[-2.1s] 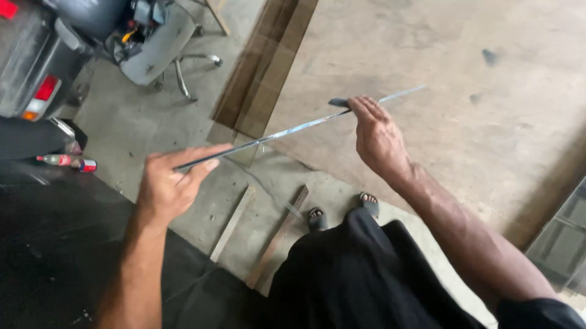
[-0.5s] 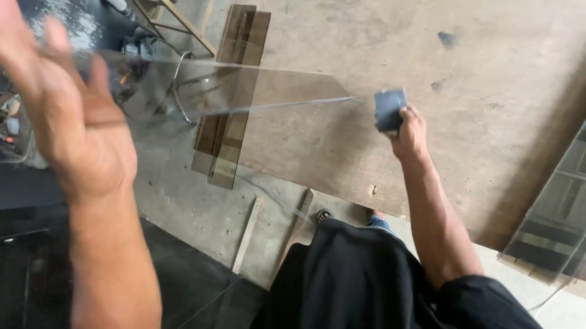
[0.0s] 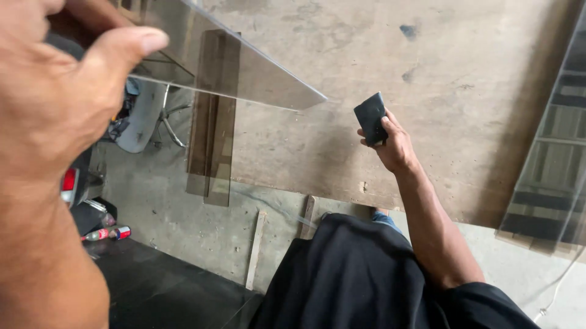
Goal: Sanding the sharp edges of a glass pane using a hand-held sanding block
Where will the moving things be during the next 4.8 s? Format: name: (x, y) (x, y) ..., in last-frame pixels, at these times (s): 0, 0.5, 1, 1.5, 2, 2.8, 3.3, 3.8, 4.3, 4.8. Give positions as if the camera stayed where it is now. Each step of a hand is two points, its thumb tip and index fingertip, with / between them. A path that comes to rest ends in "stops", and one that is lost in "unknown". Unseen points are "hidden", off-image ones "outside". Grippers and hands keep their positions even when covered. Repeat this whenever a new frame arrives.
dark sanding block: (372, 119) (210, 83) (226, 94) (262, 115) (370, 181) (495, 318) outside (517, 328) (479, 285) (382, 216)
long tinted glass pane: (211, 59) (154, 154) (140, 171) (157, 186) (194, 169) (530, 102) (584, 128) (545, 164) stops
left hand: (134, 27)/(101, 44) (76, 182)/(84, 179) (82, 199)/(89, 194) (93, 225)/(98, 219) (116, 232)/(130, 218) (439, 155)/(441, 145) (480, 209)/(501, 224) (490, 248)/(488, 266) (226, 205)/(245, 206) (223, 189)/(230, 185)
right hand: (384, 119)/(376, 105) (220, 104)/(208, 89) (242, 111)/(225, 98) (284, 119)/(267, 109) (381, 190)/(378, 186) outside/(506, 320) outside outside (487, 289)/(491, 283) (388, 217)/(391, 215)

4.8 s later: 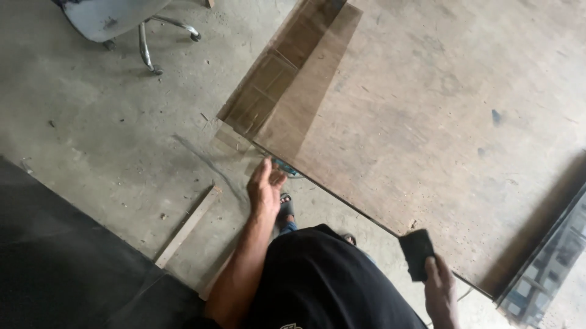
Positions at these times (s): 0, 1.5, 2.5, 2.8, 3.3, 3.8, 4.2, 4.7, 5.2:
dark sanding block: (418, 254) (427, 74) (345, 99) (361, 102) (289, 138) (386, 115) (437, 116) (430, 111) (459, 113)
long tinted glass pane: (307, 87) (369, 138) (384, 140) (358, 141) (370, 134) (375, 142) (395, 146) (427, 144) (427, 151)
left hand: (267, 161)/(270, 158) (281, 179)/(280, 175) (300, 173)/(301, 174) (293, 169)/(297, 165) (297, 162)/(295, 161) (305, 163)/(313, 161) (316, 175)/(326, 168) (350, 197)/(335, 174) (353, 196)/(348, 179)
right hand: (430, 258)/(423, 256) (438, 95)/(432, 77) (367, 133)/(359, 109) (373, 127)/(356, 107) (322, 173)/(293, 151) (394, 144)/(379, 125) (439, 138)/(433, 120) (443, 130)/(435, 116) (464, 124)/(454, 109)

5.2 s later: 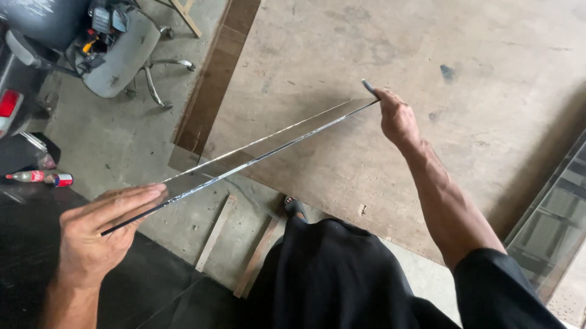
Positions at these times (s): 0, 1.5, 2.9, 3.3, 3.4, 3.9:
dark sanding block: (371, 89) (116, 198) (393, 135) (395, 131) (396, 127) (250, 71)
long tinted glass pane: (266, 148) (227, 158) hidden (304, 26) (284, 34) (192, 134)
left hand: (140, 208)/(158, 192) (148, 197)/(151, 194) unknown
right hand: (379, 100)/(364, 86) (146, 229)/(126, 210) (406, 140)/(400, 128) (402, 137)/(403, 124) (402, 135)/(402, 120) (260, 96)/(256, 77)

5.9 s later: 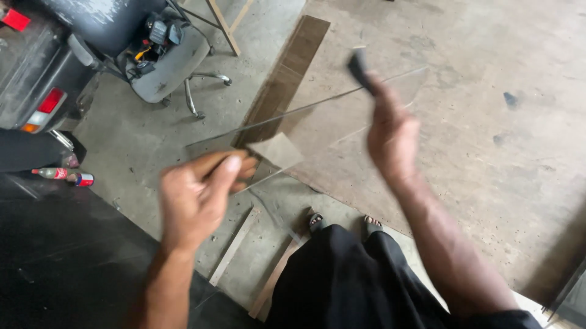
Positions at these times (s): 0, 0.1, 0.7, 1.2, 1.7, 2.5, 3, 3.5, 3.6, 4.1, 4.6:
dark sanding block: (361, 70) (394, 58) (232, 124) (330, 95) (270, 127) (342, 124) (354, 111) (453, 89) (438, 86) (439, 87) (384, 98)
long tinted glass pane: (316, 126) (340, 111) (355, 116) (369, 116) (366, 119) (375, 127) (374, 123) (398, 118) (395, 116) (393, 118) (383, 121)
left hand: (239, 162)/(246, 158) (268, 147)/(277, 148) (294, 138)/(295, 152) (304, 150)/(307, 155) (296, 156)/(299, 157) (292, 164)/(299, 158) (288, 152)/(299, 146) (297, 151)/(307, 138) (302, 152)/(313, 138) (304, 147)/(317, 137) (299, 165)/(307, 150)
right hand: (381, 104)/(353, 67) (397, 92)/(385, 62) (281, 157)/(253, 132) (347, 126)/(340, 101) (326, 154)/(298, 135) (359, 159)/(337, 137) (391, 134)/(375, 114) (459, 109)/(445, 84) (456, 108)/(441, 87) (449, 115)/(439, 89) (410, 143)/(393, 121)

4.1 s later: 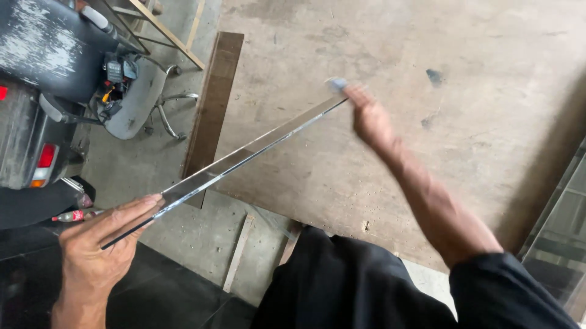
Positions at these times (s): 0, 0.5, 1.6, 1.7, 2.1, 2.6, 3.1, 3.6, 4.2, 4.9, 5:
dark sanding block: (338, 86) (263, 121) (139, 199) (120, 216) (266, 126) (347, 85) (289, 114) (372, 138) (87, 210) (340, 61) (357, 69)
long tinted glass pane: (252, 151) (236, 159) (209, 177) (216, 173) (230, 165) (257, 153) (257, 152) (219, 158) (203, 186) (220, 170) (210, 176)
left hand: (148, 209)/(154, 199) (160, 221)/(157, 209) (160, 208)/(164, 204) (156, 213)/(164, 207) (164, 213)/(157, 203) (153, 220)/(157, 207) (145, 218)/(159, 208) (143, 207)/(153, 211) (139, 232)/(151, 227) (131, 232)/(145, 221) (122, 230)/(119, 209)
right hand: (357, 112)/(338, 89) (306, 157)/(275, 143) (177, 217)/(150, 201) (164, 234)/(137, 221) (301, 149)/(278, 133) (355, 109)/(345, 86) (332, 138)/(308, 121) (376, 154)/(382, 135) (135, 223)/(111, 210) (348, 67)/(343, 58) (367, 75)/(362, 67)

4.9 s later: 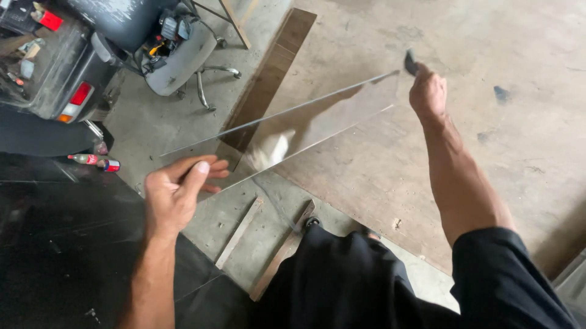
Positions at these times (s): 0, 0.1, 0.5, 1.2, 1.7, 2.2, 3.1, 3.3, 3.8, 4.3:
dark sanding block: (411, 63) (424, 75) (427, 137) (394, 75) (293, 60) (198, 120) (402, 280) (409, 328) outside outside
long tinted glass pane: (298, 129) (284, 133) (303, 78) (275, 76) (248, 109) (273, 117) (341, 139) (431, 156) outside outside
left hand: (203, 165)/(215, 159) (195, 161)/(195, 141) (152, 57)/outside (202, 41)/(205, 42) (165, 116)/(162, 109) (186, 136)/(173, 145) (236, 182)/(250, 176) (325, 189)/(336, 182) (531, 248)/(537, 237) outside
right hand: (418, 70)/(414, 61) (434, 83)/(430, 74) (431, 144)/(433, 144) (396, 91)/(395, 77) (315, 92)/(304, 69) (247, 137)/(207, 124) (414, 292)/(412, 283) outside/(419, 328) outside outside

